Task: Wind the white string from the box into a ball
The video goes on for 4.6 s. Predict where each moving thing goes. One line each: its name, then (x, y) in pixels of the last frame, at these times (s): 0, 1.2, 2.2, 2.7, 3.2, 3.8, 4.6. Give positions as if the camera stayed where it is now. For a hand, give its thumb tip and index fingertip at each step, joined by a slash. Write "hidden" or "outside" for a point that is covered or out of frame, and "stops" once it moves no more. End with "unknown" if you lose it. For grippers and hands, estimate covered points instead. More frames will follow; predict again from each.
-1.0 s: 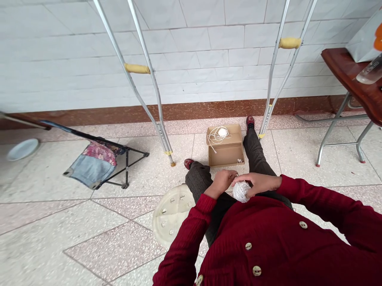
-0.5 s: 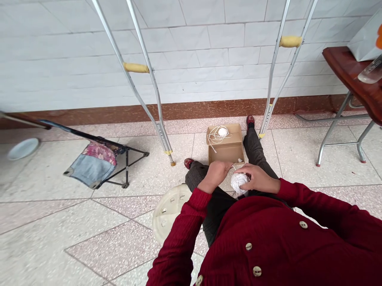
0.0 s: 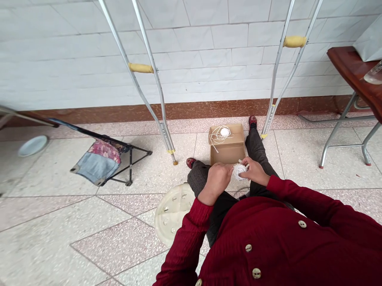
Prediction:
white string ball: (239, 172) (238, 162) (239, 176) (236, 155) (241, 180) (240, 182) (243, 155)
left hand: (234, 169)/(233, 173) (236, 174)/(236, 181) unknown
right hand: (240, 175)/(240, 164) (239, 164)/(239, 159) (242, 179)/(238, 174) (238, 159)/(240, 153) (242, 182)/(243, 176) (243, 184)/(238, 177) (244, 158)/(246, 149)

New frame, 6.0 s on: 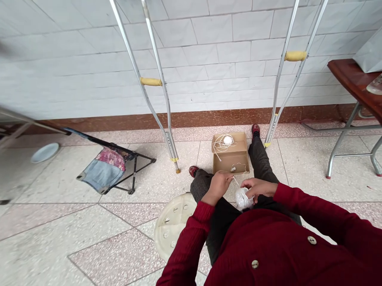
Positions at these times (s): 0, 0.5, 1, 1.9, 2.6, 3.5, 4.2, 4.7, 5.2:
white string ball: (244, 199) (244, 168) (246, 197) (246, 196) (245, 189) (242, 197) (242, 164) (243, 174) (241, 191)
left hand: (234, 178)/(234, 181) (240, 181)/(240, 189) (238, 183)/(238, 189) (238, 180)/(238, 184) unknown
right hand: (246, 196)/(241, 189) (244, 170)/(246, 164) (250, 197)/(243, 188) (249, 195)/(243, 187) (247, 189)/(243, 180) (247, 199)/(237, 186) (244, 166)/(245, 160) (243, 178)/(246, 171) (245, 193)/(245, 186)

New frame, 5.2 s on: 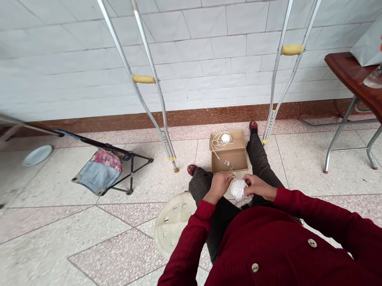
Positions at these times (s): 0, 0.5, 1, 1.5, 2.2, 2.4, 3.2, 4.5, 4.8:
white string ball: (239, 189) (242, 160) (241, 186) (243, 171) (238, 183) (240, 176) (237, 170) (243, 154) (239, 179)
right hand: (243, 191)/(243, 184) (242, 163)/(245, 162) (244, 190)/(244, 180) (243, 175)/(241, 164) (241, 187)/(237, 175) (242, 182)/(240, 172) (239, 173)/(237, 164) (245, 154)/(244, 155) (243, 181)/(241, 177)

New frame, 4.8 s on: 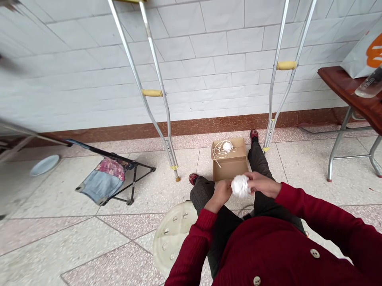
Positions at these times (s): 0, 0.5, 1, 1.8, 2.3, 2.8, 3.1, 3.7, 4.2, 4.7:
white string ball: (241, 186) (239, 172) (239, 188) (240, 173) (243, 180) (234, 184) (236, 190) (237, 179) (240, 181) (240, 179)
right hand: (244, 188)/(242, 184) (240, 176)/(242, 171) (243, 189)/(239, 184) (244, 175)/(242, 172) (244, 185)/(243, 178) (241, 188)/(237, 182) (242, 194)/(239, 188) (240, 184)/(239, 174) (244, 186)/(242, 174) (245, 183)/(243, 172)

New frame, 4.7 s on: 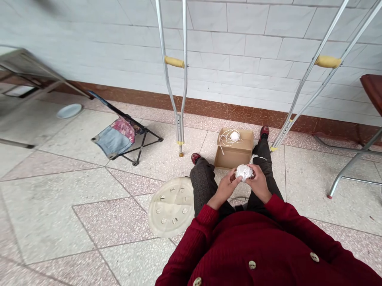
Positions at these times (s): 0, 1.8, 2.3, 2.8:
white string ball: (244, 172) (232, 160) (242, 161) (242, 161)
left hand: (241, 177)/(241, 170) (232, 154)/(231, 159) (239, 180)/(238, 180) unknown
right hand: (245, 177)/(246, 165) (250, 185)/(248, 189) (245, 182)/(244, 184) (242, 196)/(244, 199)

